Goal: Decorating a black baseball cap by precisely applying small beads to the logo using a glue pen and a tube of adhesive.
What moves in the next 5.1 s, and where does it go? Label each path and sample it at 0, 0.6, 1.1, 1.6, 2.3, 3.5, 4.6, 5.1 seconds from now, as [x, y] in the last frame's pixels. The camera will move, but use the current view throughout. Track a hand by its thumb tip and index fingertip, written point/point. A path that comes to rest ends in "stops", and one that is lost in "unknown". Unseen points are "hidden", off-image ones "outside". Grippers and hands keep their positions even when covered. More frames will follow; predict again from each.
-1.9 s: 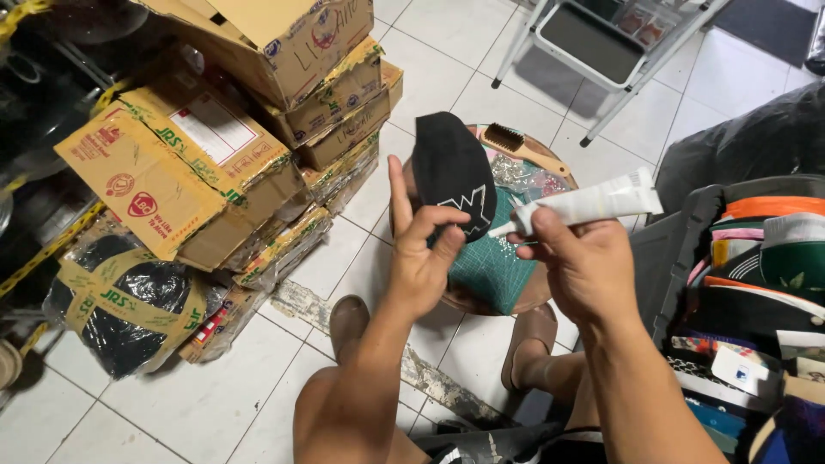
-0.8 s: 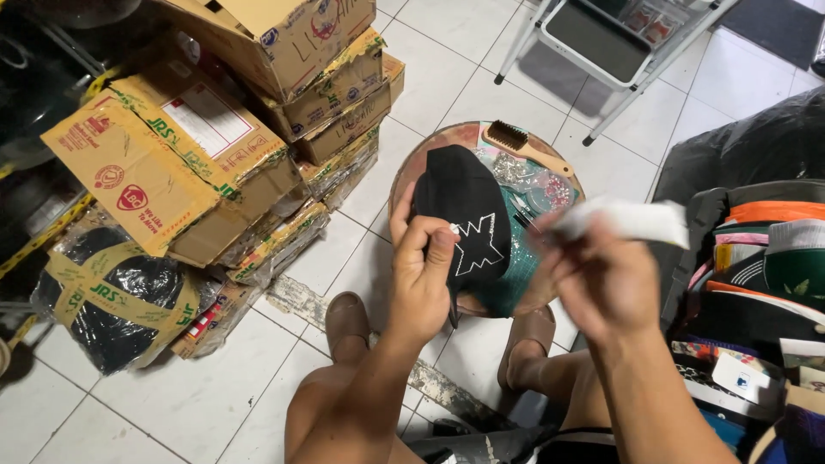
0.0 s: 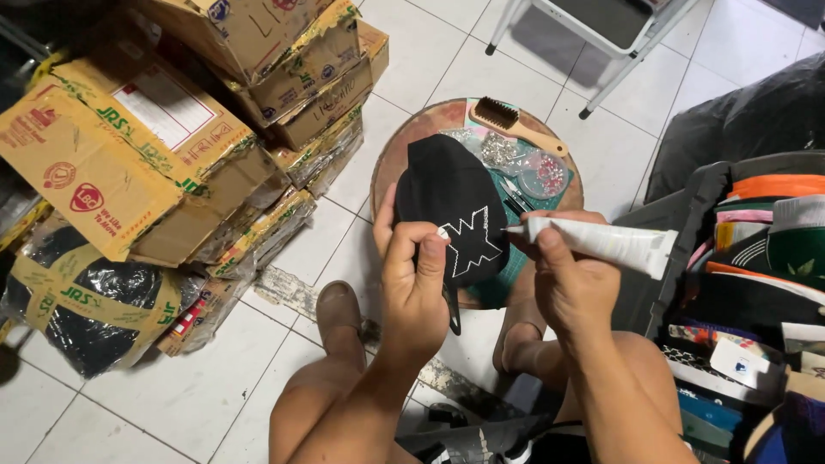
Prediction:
black baseball cap with white logo: [451, 206] [449, 196] [442, 195] [440, 193] [438, 193] stops
white adhesive tube: [597, 241] [581, 281] [569, 279] [565, 278] [562, 277] [559, 279] stops
small white tube cap: [442, 233] [452, 246] [452, 249] [453, 250] [452, 249] [451, 249] [449, 248] [444, 243]
left hand: [431, 237]/[445, 246] [442, 251]/[457, 257] [443, 252]/[456, 260] [442, 256]/[457, 262] [439, 258]/[455, 261] [440, 259]/[453, 261] [438, 253]/[453, 262] [433, 253]/[448, 256]
right hand: [542, 231]/[553, 220] [522, 249]/[535, 239] [514, 244]/[527, 241] [512, 243]/[525, 239] [509, 242]/[523, 241] [507, 243]/[519, 240] [503, 245]/[515, 243] [501, 248]/[510, 246]

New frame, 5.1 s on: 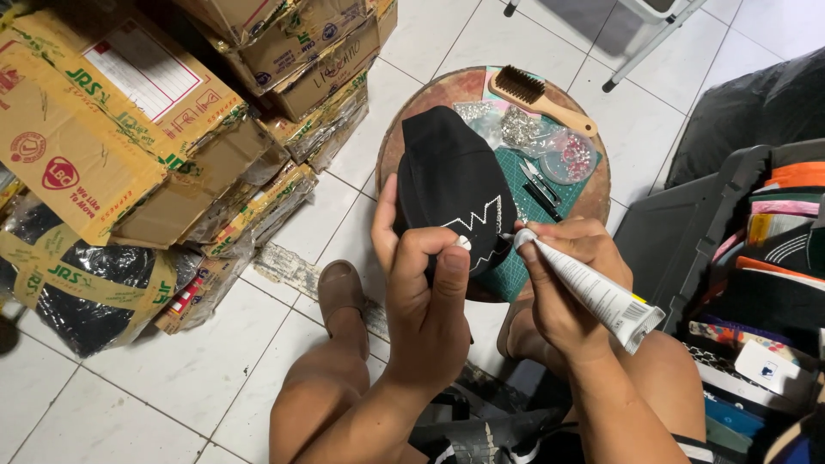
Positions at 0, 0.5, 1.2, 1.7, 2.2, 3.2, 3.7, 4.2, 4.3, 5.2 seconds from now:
black baseball cap with white logo: [452, 184] [450, 196] [450, 201] [449, 201] [450, 198] [471, 172] [456, 163] [461, 166] [461, 166] [616, 275]
white adhesive tube: [588, 286] [584, 290] [579, 290] [586, 277] [598, 254] [623, 202] [616, 187] [619, 190] [626, 188] [797, 303]
small white tube cap: [463, 242] [449, 233] [444, 228] [447, 226] [452, 210] [488, 236] [475, 236] [482, 237] [485, 239] [636, 371]
left hand: [451, 256]/[466, 256] [437, 243]/[454, 250] [430, 236]/[453, 240] [436, 235]/[452, 234] [441, 218]/[450, 223] [498, 245]/[498, 238] [483, 239]/[484, 232] [490, 240]/[489, 234] [494, 243]/[492, 237] [652, 388]/[639, 357]
right hand: [524, 243]/[534, 242] [520, 248]/[537, 252] [519, 250]/[534, 251] [522, 249]/[538, 246] outside [583, 206]/[576, 202] [560, 193]/[531, 176] [564, 196]/[544, 202] [571, 195]/[558, 202] [723, 294]/[707, 290]

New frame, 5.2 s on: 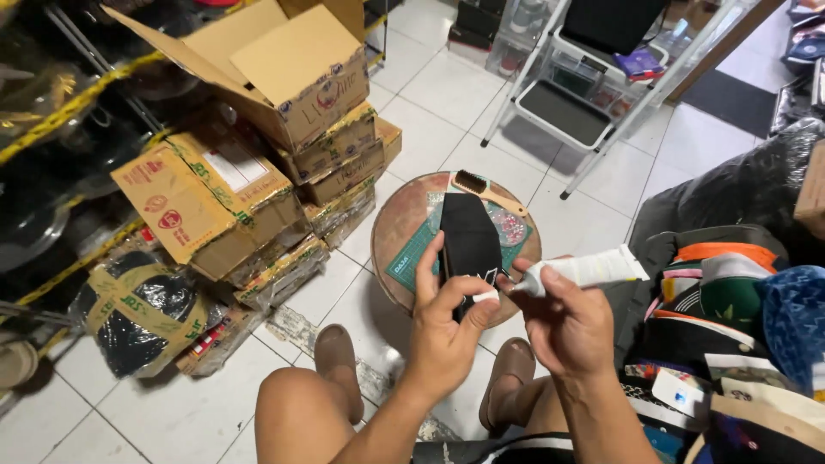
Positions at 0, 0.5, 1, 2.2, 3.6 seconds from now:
black baseball cap with white logo: [469, 242] [502, 257] [497, 253] [475, 258] [361, 243]
white adhesive tube: [581, 272] [635, 298] [625, 293] [602, 300] [584, 271]
small white tube cap: [486, 296] [520, 326] [514, 318] [490, 306] [539, 283]
left hand: [491, 301]/[490, 292] [529, 333]/[527, 323] [527, 322]/[524, 314] [493, 308]/[496, 311] [307, 272]/[296, 226]
right hand: [547, 271]/[540, 270] [589, 294]/[587, 290] [582, 288]/[577, 284] [553, 297]/[551, 289] [554, 261]/[547, 267]

